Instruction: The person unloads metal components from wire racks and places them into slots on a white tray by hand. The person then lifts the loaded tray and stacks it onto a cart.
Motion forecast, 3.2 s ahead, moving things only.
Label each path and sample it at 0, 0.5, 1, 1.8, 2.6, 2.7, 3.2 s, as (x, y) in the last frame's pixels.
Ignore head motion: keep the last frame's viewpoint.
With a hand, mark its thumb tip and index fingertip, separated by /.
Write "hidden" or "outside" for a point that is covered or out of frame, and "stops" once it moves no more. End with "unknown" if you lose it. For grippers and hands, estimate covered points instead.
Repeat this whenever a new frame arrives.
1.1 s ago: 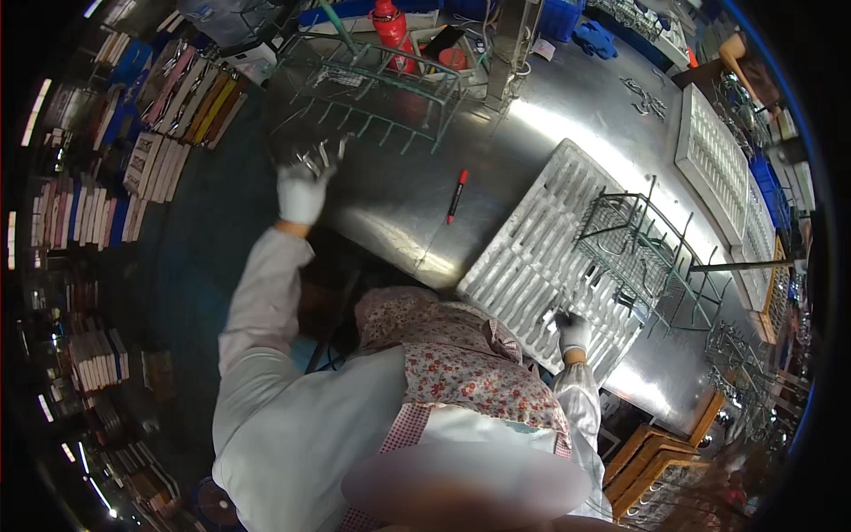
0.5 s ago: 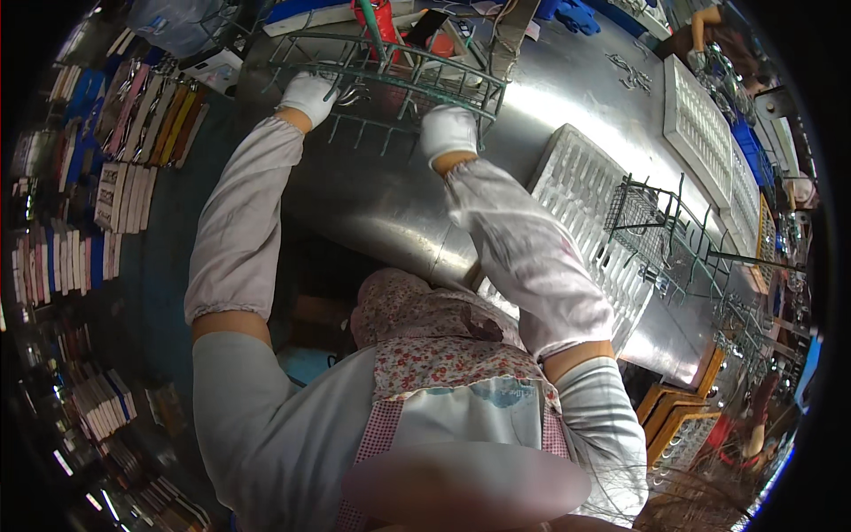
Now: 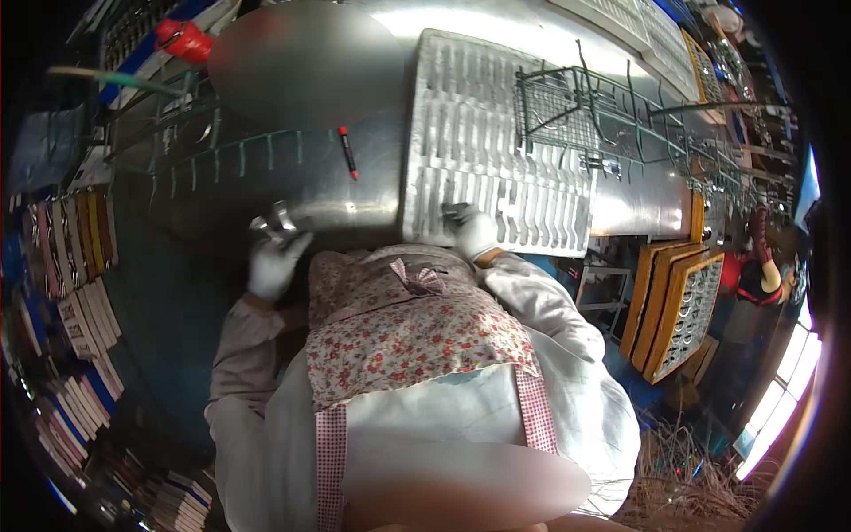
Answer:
bunch of shiny metal handles: (273, 222) (467, 189) (491, 199) (324, 221) (152, 249) (123, 178) (258, 46)
shiny metal handle: (452, 213) (507, 202) hidden hidden hidden hidden hidden
left hand: (303, 239)/(299, 228) (488, 191)/(477, 198) (487, 207)/(480, 211) (320, 217)/(324, 211) (159, 242)/(162, 240) (137, 180)/(139, 179) (227, 77)/(230, 73)
right hand: (445, 217)/(443, 212) (499, 207)/(506, 211) (513, 117)/(517, 119) (452, 102)/(460, 98) (308, 62)/(308, 58) (306, 56)/(310, 54) (500, 105)/(493, 111)

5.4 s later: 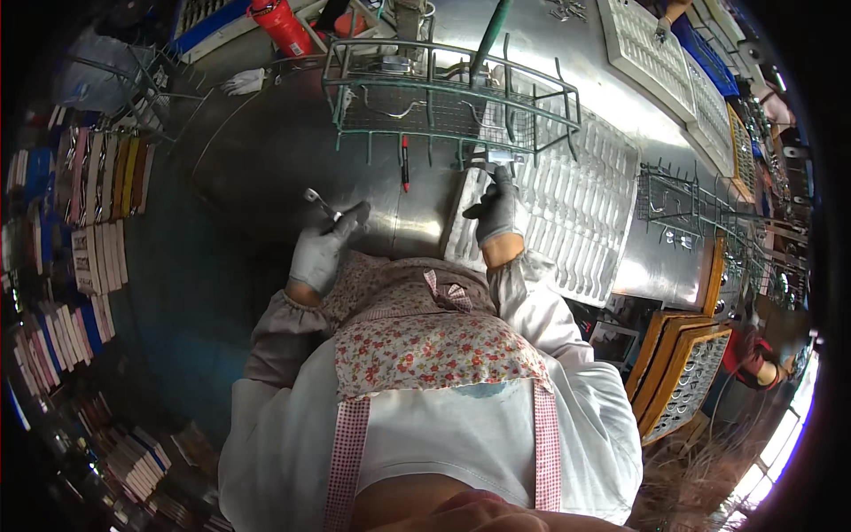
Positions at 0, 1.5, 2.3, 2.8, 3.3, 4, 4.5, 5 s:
white slotted tray: (552, 199) (552, 199) (552, 199) (558, 202) (570, 174) (566, 167) hidden hidden
left hand: (355, 219)/(363, 214) (422, 203)/(427, 202) (438, 233)/(438, 258) (444, 231)/(438, 237) (459, 199)/(456, 197) (527, 187)/(528, 189) (583, 261)/(580, 259) (576, 411)/(566, 412)
right hand: (500, 167)/(492, 175) (548, 218)/(526, 219) (552, 308)/(544, 307) (509, 371)/(503, 366) (499, 404)/(495, 399) (371, 412)/(362, 411) (383, 414)/(374, 409) (366, 433)/(359, 423)

